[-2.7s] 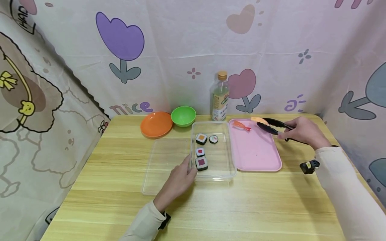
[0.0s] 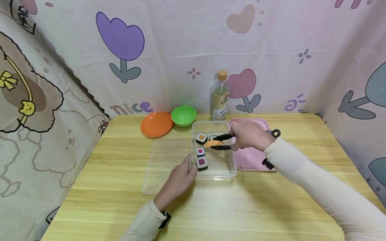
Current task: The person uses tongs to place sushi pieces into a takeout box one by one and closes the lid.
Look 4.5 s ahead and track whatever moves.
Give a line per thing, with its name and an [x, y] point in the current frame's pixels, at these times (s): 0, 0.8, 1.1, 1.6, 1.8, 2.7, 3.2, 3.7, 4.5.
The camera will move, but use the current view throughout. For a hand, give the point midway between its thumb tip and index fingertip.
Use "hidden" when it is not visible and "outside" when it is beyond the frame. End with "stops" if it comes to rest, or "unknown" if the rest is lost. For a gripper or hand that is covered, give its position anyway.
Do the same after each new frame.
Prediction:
black and steel tongs: [239, 139] [243, 137] [250, 134] [266, 130] [270, 129] [263, 130] [264, 130] [267, 129] [275, 131]
right hand: [233, 147] [237, 145] [243, 143] [255, 134] [258, 133] [254, 132] [253, 131] [257, 128] [264, 133]

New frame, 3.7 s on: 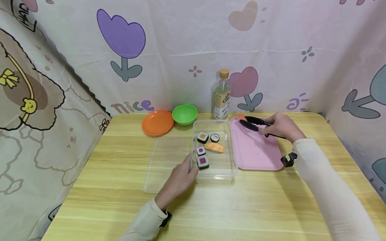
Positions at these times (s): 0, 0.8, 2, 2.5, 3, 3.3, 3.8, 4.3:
black and steel tongs: [268, 128] [277, 130] [252, 143] [243, 146] [242, 147] [242, 147] [246, 144] [261, 137]
red shrimp nigiri: [244, 119] [247, 119] [219, 143] [215, 150] [216, 153] [218, 155] [220, 159] [220, 159]
right hand: [258, 127] [266, 132] [240, 149] [235, 155] [237, 156] [237, 155] [238, 153] [253, 146]

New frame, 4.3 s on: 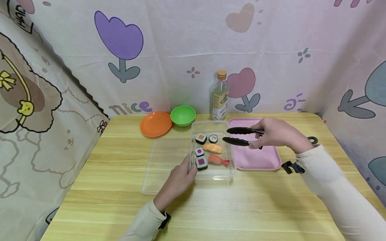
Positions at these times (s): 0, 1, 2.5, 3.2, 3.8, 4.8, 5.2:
black and steel tongs: [259, 138] [289, 133] [294, 142] stops
clear plastic lid: [166, 165] [166, 165] [166, 165] [166, 165] [166, 165] [165, 161] [156, 153]
left hand: [190, 162] [189, 161] [190, 159] [153, 153] [141, 162] [136, 158] [126, 151]
right hand: [251, 146] [281, 134] [296, 136] [303, 141] [276, 148] [263, 149] [259, 148]

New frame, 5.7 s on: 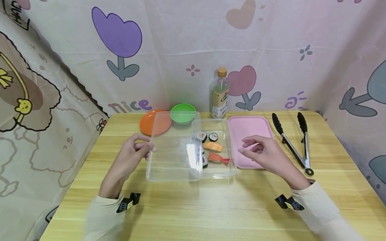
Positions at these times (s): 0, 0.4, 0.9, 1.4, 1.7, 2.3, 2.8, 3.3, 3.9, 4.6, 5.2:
clear plastic lid: [175, 145] [200, 146] [209, 137] [213, 127] [217, 133] [215, 136] [212, 141] [213, 144] stops
left hand: [146, 143] [170, 142] [179, 138] [179, 134] [181, 136] [183, 138] [188, 144] [189, 150] [189, 153] [192, 133] [202, 126]
right hand: [239, 148] [225, 147] [230, 138] [236, 133] [237, 133] [241, 132] [232, 141] [227, 149] [225, 151] [219, 133] [211, 125]

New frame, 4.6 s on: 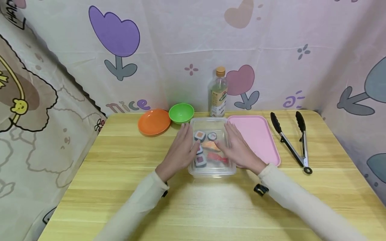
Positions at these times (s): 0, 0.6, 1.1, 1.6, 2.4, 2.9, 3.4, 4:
left hand: [191, 133] [201, 125] [201, 125] [201, 126] [200, 135] [199, 139] [176, 146] unknown
right hand: [218, 132] [209, 124] [209, 125] [210, 125] [213, 134] [214, 140] [239, 145] unknown

